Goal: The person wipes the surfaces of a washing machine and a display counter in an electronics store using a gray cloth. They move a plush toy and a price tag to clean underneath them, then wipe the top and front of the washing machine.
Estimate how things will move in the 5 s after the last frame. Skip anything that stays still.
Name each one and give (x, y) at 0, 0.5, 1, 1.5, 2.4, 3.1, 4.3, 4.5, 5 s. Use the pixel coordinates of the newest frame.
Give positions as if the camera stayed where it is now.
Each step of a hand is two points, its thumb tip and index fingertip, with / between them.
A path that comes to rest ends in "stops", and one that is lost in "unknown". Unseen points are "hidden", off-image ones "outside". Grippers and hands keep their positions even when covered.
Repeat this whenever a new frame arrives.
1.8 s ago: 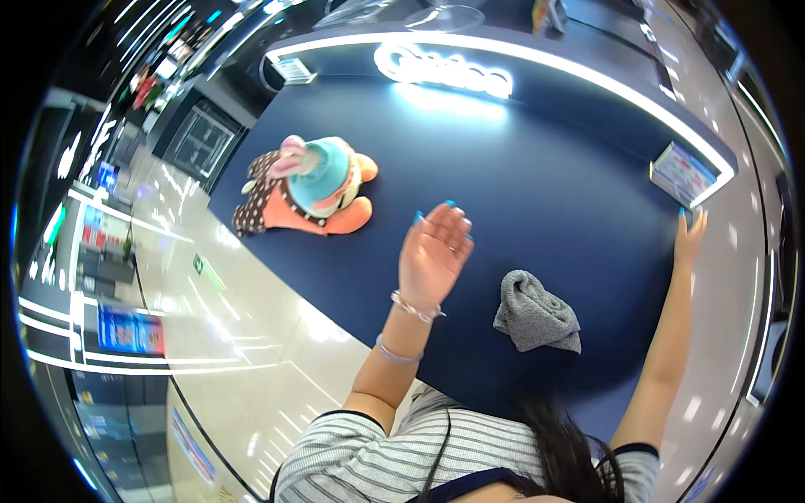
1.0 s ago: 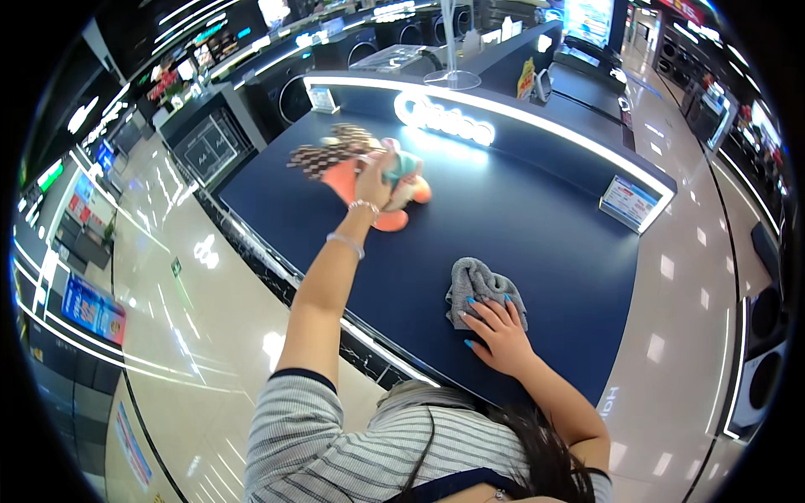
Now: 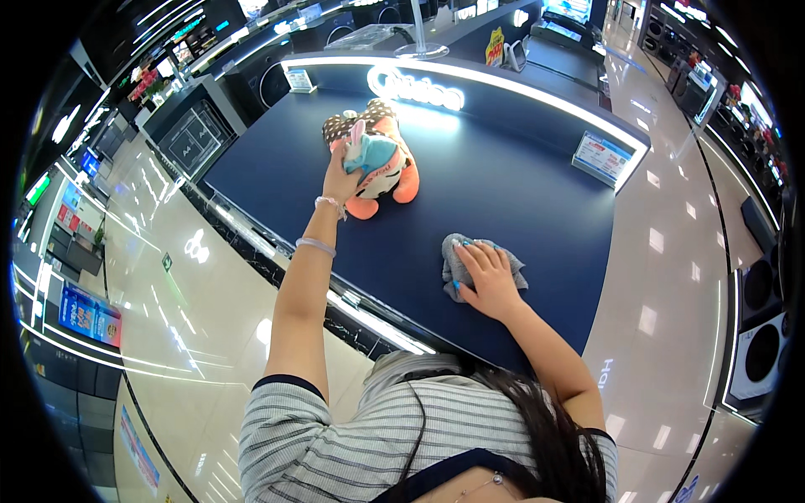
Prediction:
gray cloth: (478, 264) (578, 235) (336, 256) (354, 263) (555, 412) (495, 377) (486, 382) (492, 371) (481, 369)
left hand: (362, 169)/(348, 137) (337, 226)/(289, 202) (327, 310)/(299, 302) (355, 318)/(352, 305) (563, 416)/(557, 400) (479, 366)/(471, 357) (472, 367)/(482, 363) (475, 361)/(489, 357) (454, 354)/(438, 352)
right hand: (463, 285)/(459, 246) (562, 234)/(569, 211) (336, 294)/(317, 280) (360, 282)/(334, 267) (563, 442)/(577, 403) (531, 401)/(523, 396) (516, 418)/(508, 400) (516, 413)/(512, 386) (493, 405)/(508, 366)

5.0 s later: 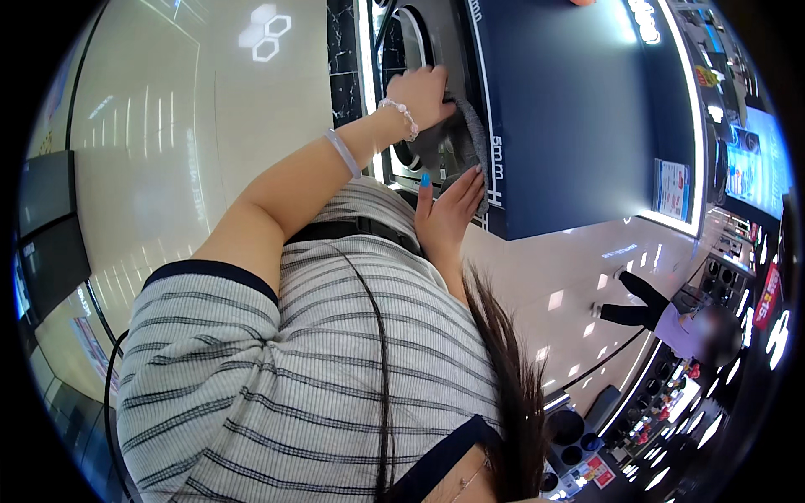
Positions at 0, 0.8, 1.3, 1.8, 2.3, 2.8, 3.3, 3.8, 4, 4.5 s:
gray cloth: (455, 141) (455, 110) (437, 7) (435, 18) (433, 27) (428, 115) (417, 180) (425, 218) (456, 221) (512, 223)
left hand: (451, 102)/(438, 87) (448, 143)/(471, 128) (461, 33)/(473, 14) outside (428, 55)/(425, 42) (405, 173)/(403, 155) (407, 210)/(405, 199) (403, 256)/(407, 224) (422, 264)/(433, 236) (535, 274)/(541, 245)
right hand: (423, 183)/(475, 169) (449, 182)/(488, 146) (442, 52)/(477, 28) outside (426, 66)/(431, 46) (438, 164)/(445, 156) (438, 212)/(436, 197) (400, 251)/(401, 251) (472, 270)/(461, 257) (593, 291)/(602, 288)

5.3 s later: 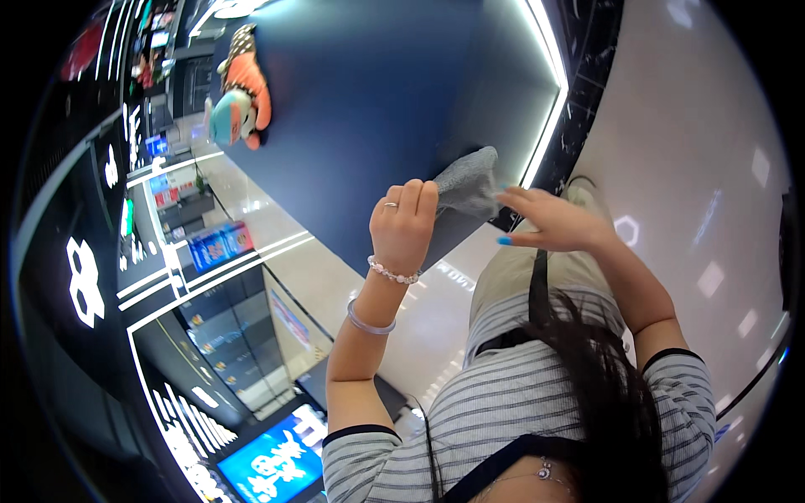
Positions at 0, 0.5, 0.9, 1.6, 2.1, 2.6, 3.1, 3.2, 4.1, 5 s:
gray cloth: (465, 182) (463, 160) (442, 227) (443, 192) (485, 1) (472, 148) (438, 213) (439, 191) (599, 5) outside
left hand: (429, 202)/(428, 188) (418, 205)/(445, 183) (409, 252)/(428, 231) (405, 229)/(435, 206) (460, 13)/outside (448, 171)/(470, 148) (417, 245)/(429, 224) (419, 222)/(432, 199) (523, 97)/(527, 52) outside
right hand: (508, 241)/(502, 197) (436, 184)/(477, 157) (415, 247)/(443, 212) (434, 214)/(451, 179) (463, 13)/outside (464, 166)/(485, 152) (422, 244)/(445, 204) (425, 217)/(444, 179) unknown

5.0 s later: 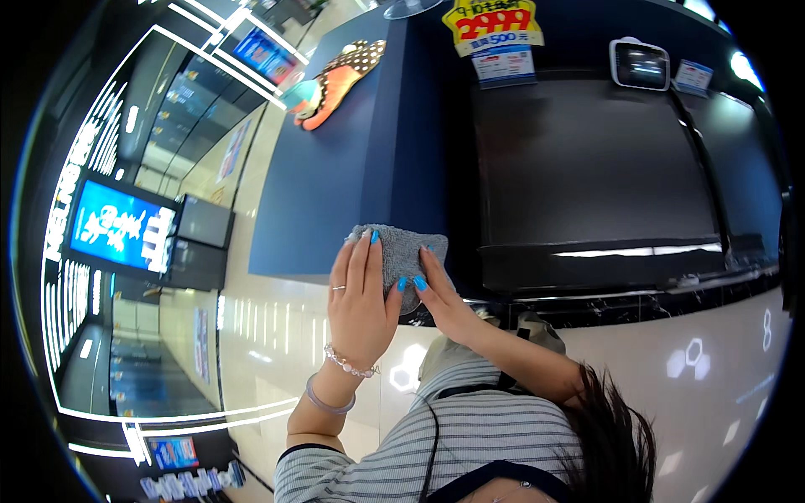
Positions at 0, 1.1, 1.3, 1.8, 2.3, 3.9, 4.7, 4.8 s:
gray cloth: (400, 258) (406, 147) (410, 114) (413, 68) (411, 45) (426, 209) (432, 274) (449, 292)
left hand: (391, 283)/(375, 241) (405, 156)/(399, 112) (408, 114)/(400, 81) (412, 61)/(379, 45) (415, 41)/(399, 48) (423, 247)/(394, 203) (406, 318)/(411, 300) (346, 337)/(349, 328)
right hand: (414, 286)/(424, 252) (412, 171)/(410, 142) (418, 128)/(414, 105) (416, 89)/(417, 68) (422, 58)/(418, 41) (457, 238)/(452, 204) (432, 291)/(425, 278) (428, 299)/(424, 281)

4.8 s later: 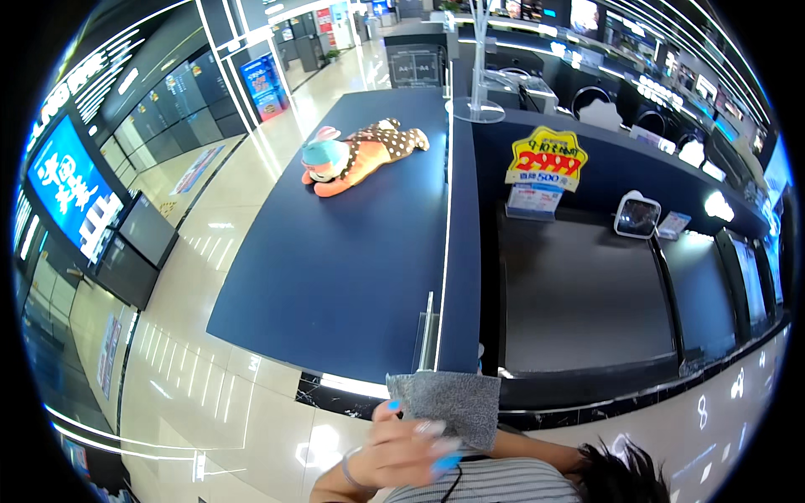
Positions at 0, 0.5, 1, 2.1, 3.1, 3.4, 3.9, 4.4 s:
gray cloth: (447, 406) (435, 404) (450, 405) (527, 396) (532, 378) (528, 356) (517, 253) (509, 247)
left hand: (439, 470)/(446, 462) outside (441, 423)/(438, 388) (522, 429)/(509, 433) (503, 388)/(488, 376) (506, 349)/(487, 348) (493, 238)/(484, 249) (486, 232)/(475, 241)
right hand: (428, 412)/(418, 393) (452, 411)/(430, 403) (438, 424)/(451, 364) (571, 391)/(568, 379) (524, 411)/(510, 390) (532, 387)/(520, 361) (517, 267)/(508, 247) (509, 256)/(502, 237)

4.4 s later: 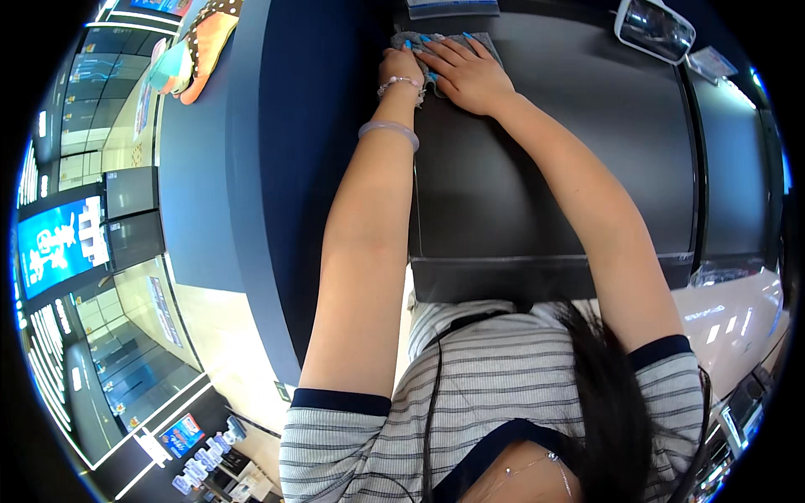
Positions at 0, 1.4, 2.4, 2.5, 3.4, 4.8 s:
gray cloth: (443, 60) (584, 268) (509, 161) (508, 148) (478, 77) (617, 159)
price tag stand with yellow sign: (453, 6) (453, 6) (453, 6) (453, 6) outside (443, 171)
left hand: (406, 45)/(396, 59) (599, 293)/(620, 267) (497, 183)/(505, 148) (496, 175)/(499, 139) (435, 18)/(429, 15) (445, 215)/(436, 193)
right hand: (438, 77)/(422, 52) (616, 284)/(633, 254) (541, 172)/(537, 138) (542, 161)/(536, 126) (500, 102)/(495, 63) (649, 201)/(661, 174)

